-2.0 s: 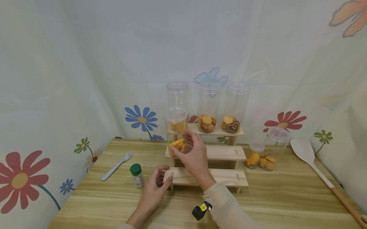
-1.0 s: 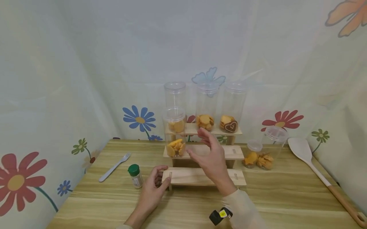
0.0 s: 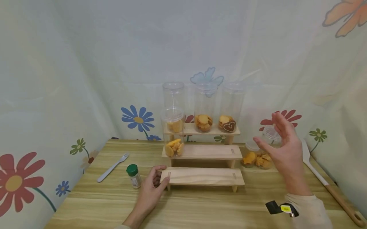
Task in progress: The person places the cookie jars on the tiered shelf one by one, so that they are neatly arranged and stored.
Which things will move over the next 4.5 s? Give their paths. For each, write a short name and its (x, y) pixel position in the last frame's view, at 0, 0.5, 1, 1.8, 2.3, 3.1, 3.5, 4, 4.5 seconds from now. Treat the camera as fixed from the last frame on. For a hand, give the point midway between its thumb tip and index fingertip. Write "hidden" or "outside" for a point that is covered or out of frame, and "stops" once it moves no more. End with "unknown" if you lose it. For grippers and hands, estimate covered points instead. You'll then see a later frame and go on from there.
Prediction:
tall clear cookie jar: (268, 148) (268, 148) (268, 148) (268, 148) (268, 148) (279, 133) (280, 129) (265, 126) (242, 128)
right hand: (259, 126) (272, 126) (274, 136) (264, 148) (261, 151) (270, 138) (270, 131) (255, 130) (234, 132)

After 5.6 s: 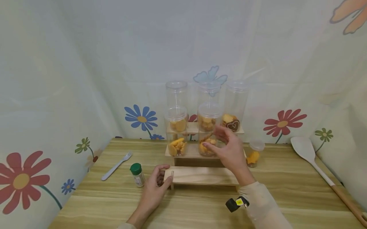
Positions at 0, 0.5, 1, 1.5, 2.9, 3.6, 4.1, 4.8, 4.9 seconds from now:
right hand: (205, 135) (205, 136) (205, 137) (209, 138) (255, 129) (261, 135) (255, 142) (247, 151) (246, 151)

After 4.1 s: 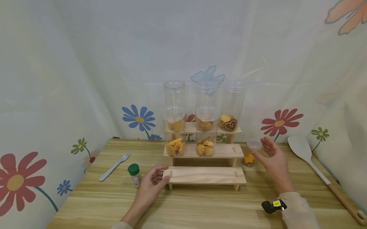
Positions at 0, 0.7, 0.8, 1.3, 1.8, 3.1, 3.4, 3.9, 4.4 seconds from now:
small clear cookie jar: (251, 154) (251, 154) (252, 153) (252, 153) (254, 151) (245, 135) (237, 137) (234, 139) (234, 139)
right hand: (252, 142) (245, 150) (244, 151) (246, 151) (248, 147) (236, 137) (230, 137) stops

